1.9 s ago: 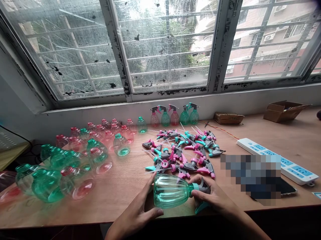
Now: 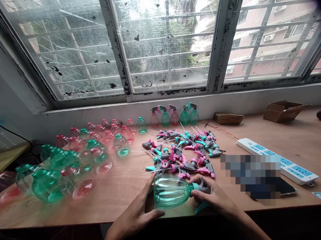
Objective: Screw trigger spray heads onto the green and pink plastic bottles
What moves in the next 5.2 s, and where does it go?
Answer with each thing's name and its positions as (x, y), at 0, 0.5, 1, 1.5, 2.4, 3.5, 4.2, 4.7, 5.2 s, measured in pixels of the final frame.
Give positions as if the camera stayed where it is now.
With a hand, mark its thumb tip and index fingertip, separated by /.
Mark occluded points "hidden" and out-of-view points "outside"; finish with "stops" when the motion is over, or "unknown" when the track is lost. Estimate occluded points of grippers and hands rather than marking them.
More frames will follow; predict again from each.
left hand: (160, 212)/(156, 172) (159, 208)/(152, 171) (158, 210)/(155, 173) (158, 210)/(156, 174) (158, 211)/(158, 175) (158, 208)/(156, 174) (160, 206)/(158, 174) (161, 206)/(158, 174) (158, 204)/(155, 173)

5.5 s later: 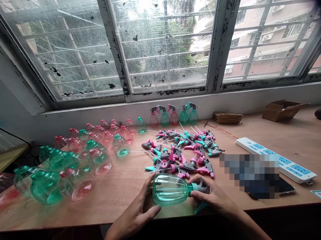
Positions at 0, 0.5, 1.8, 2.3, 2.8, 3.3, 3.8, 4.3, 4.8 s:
left hand: (158, 206)/(155, 174) (160, 210)/(158, 177) (159, 209)/(154, 173) (156, 210)/(155, 175) (156, 213)/(155, 177) stops

